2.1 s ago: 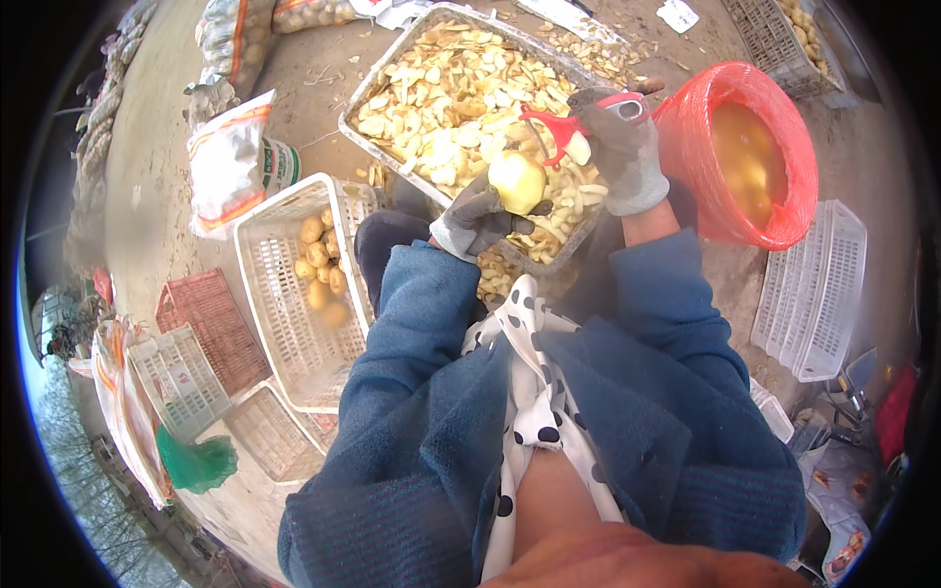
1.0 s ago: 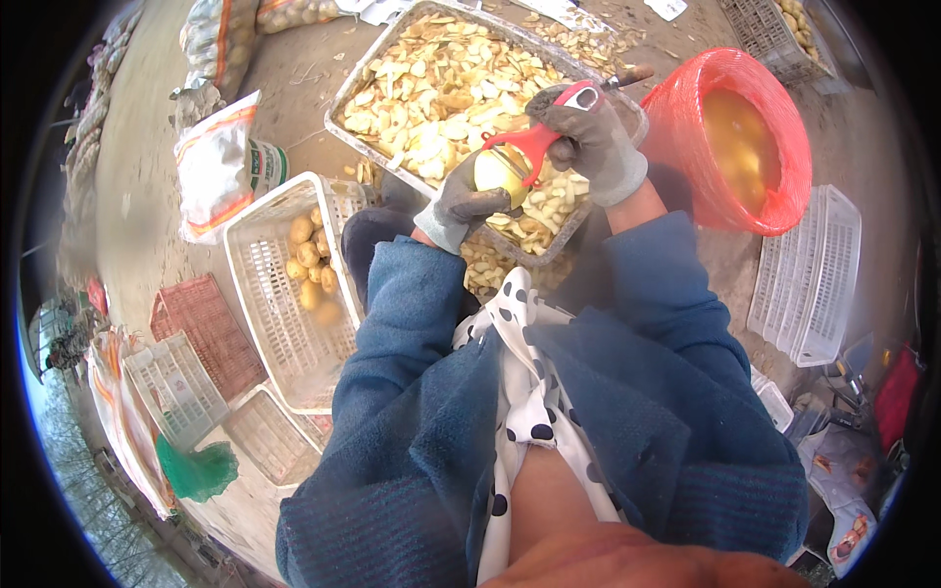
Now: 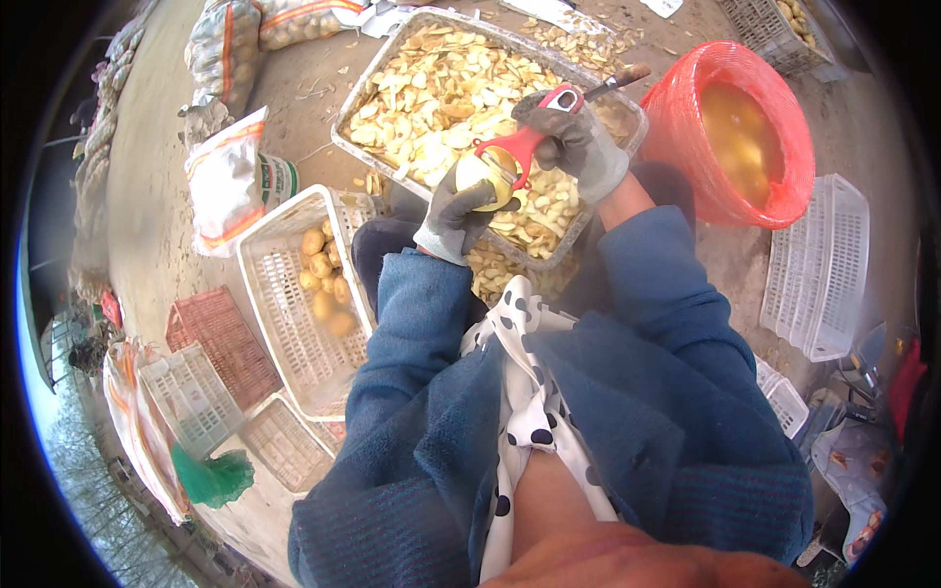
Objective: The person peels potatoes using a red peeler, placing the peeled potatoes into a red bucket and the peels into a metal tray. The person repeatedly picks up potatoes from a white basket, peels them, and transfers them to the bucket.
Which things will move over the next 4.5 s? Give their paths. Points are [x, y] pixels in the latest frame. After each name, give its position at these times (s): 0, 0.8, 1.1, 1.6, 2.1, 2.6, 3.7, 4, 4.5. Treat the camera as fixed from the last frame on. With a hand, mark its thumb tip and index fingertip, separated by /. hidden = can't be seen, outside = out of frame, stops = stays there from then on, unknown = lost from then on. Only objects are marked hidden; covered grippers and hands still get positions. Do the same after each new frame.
red peeler: [526, 141] [547, 126] [553, 115] [563, 126] [558, 120] [528, 152] [541, 141] [564, 110] [551, 135]
left hand: [485, 182]/[492, 147] [475, 186]/[489, 151] [484, 198]/[492, 146] [505, 197]/[493, 160] [476, 200]/[469, 142] [520, 202]/[498, 158] [502, 205]/[484, 152] [499, 210]/[477, 149] [489, 208]/[483, 150]
right hand: [534, 110]/[533, 112] [561, 97]/[556, 102] [566, 92]/[561, 100] [549, 106]/[561, 114] [563, 98]/[566, 96] [540, 121]/[524, 117] [561, 100]/[555, 106] [559, 102]/[555, 99] [553, 112]/[547, 110]

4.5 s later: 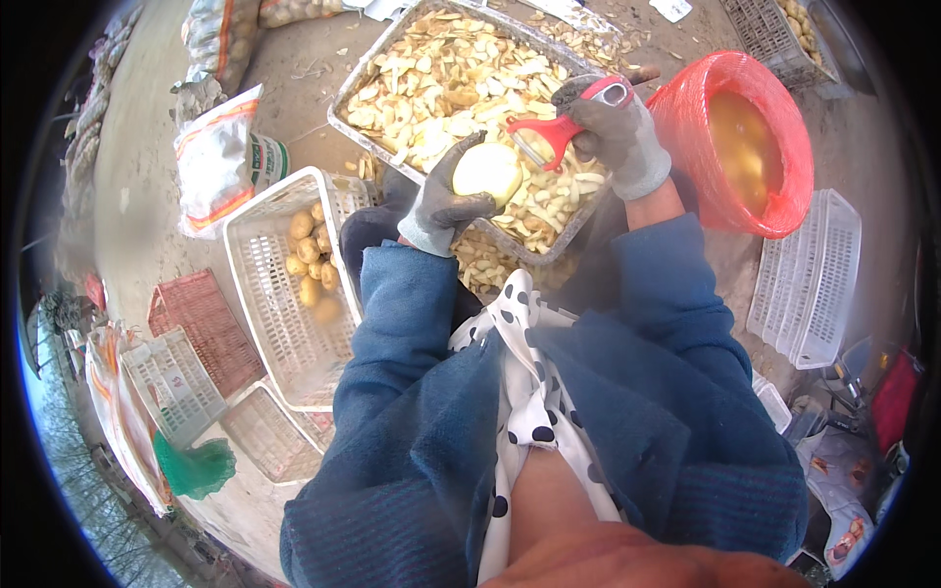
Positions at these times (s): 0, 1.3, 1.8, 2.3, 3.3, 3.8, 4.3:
red peeler: [563, 129] [566, 123] [560, 124] [561, 130] [543, 129] [537, 129] [548, 131]
peeled yellow potato: [487, 175] [480, 173] [489, 174] [495, 187] [650, 115] [729, 148] hidden
left hand: [493, 200]/[488, 139] [499, 198]/[488, 149] [510, 204]/[484, 150] [513, 212]/[495, 148] [679, 142]/[672, 99] [334, 213]/[303, 192] [381, 328]/[368, 332]
right hand: [568, 107]/[560, 104] [561, 103]/[561, 104] [555, 103]/[558, 108] [563, 98]/[563, 106] [560, 88]/[559, 92] [547, 105]/[542, 102] [551, 91]/[552, 106]

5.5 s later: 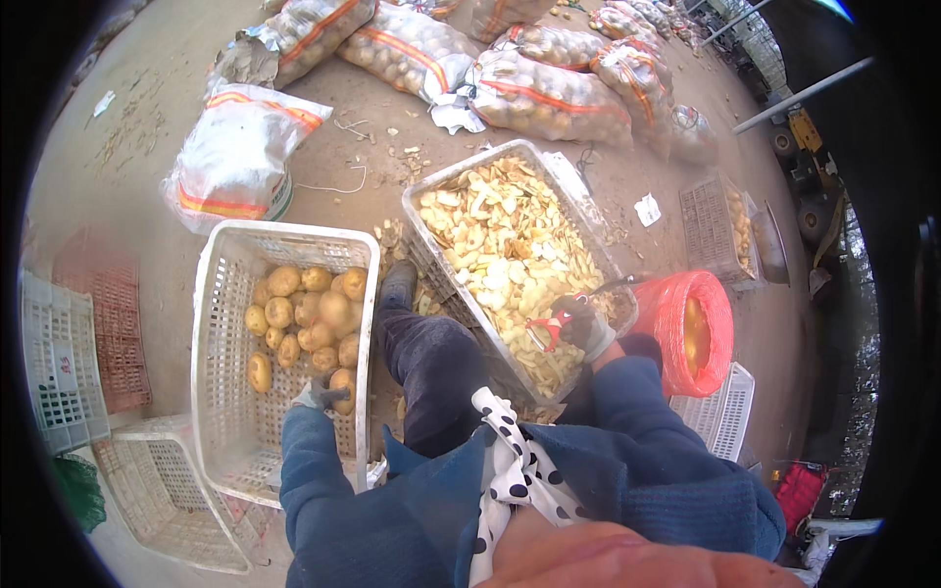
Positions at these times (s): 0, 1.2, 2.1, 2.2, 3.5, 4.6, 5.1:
red peeler: [554, 325] [588, 310] [577, 303] [587, 290] [568, 295] [587, 283] [574, 294]
large brown-skinned potato: [343, 390] [557, 316] [553, 322] [544, 329] [522, 313] [533, 302] [535, 297]
left hand: [349, 395]/[337, 375] [550, 282]/[574, 292] [552, 293]/[569, 302] [532, 294]/[556, 301] [505, 276]/[516, 281] [526, 275]/[542, 281] [535, 274]/[545, 273]
right hand: [560, 323]/[555, 307] [609, 286]/[599, 285] [591, 282]/[578, 279] [600, 270]/[587, 270] [600, 253]/[589, 250] [612, 246]/[606, 254] [609, 249]/[599, 246]

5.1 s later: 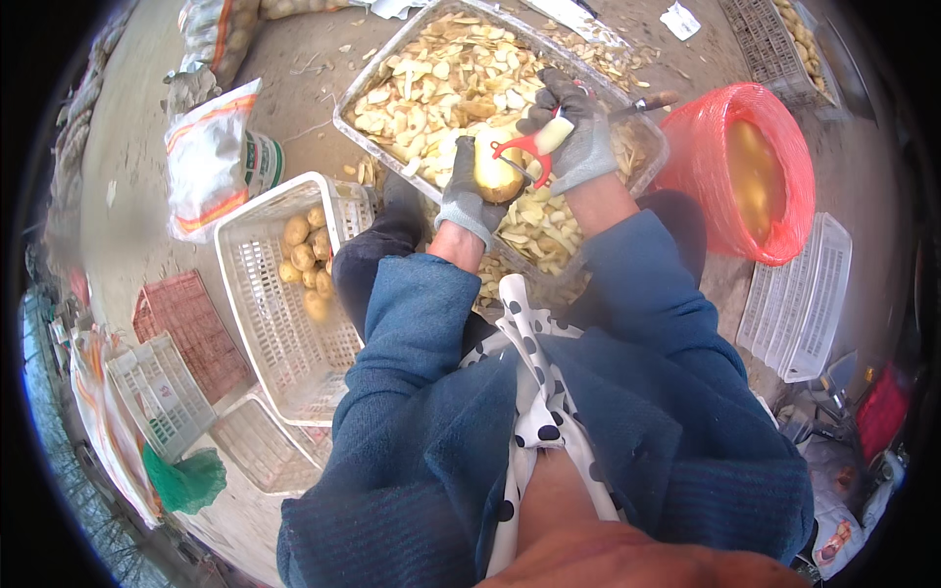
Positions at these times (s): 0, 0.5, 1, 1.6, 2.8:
red peeler: [532, 148] [544, 147] [555, 126] [533, 155] [523, 153]
left hand: [487, 137]/[504, 131] [487, 150]/[507, 134] [459, 135]/[498, 133] [453, 138]/[505, 132] [467, 143]/[495, 132]
right hand: [560, 77]/[549, 77] [563, 74]/[558, 82] [577, 62]/[572, 70] [560, 73]/[551, 79] [538, 80]/[533, 86]

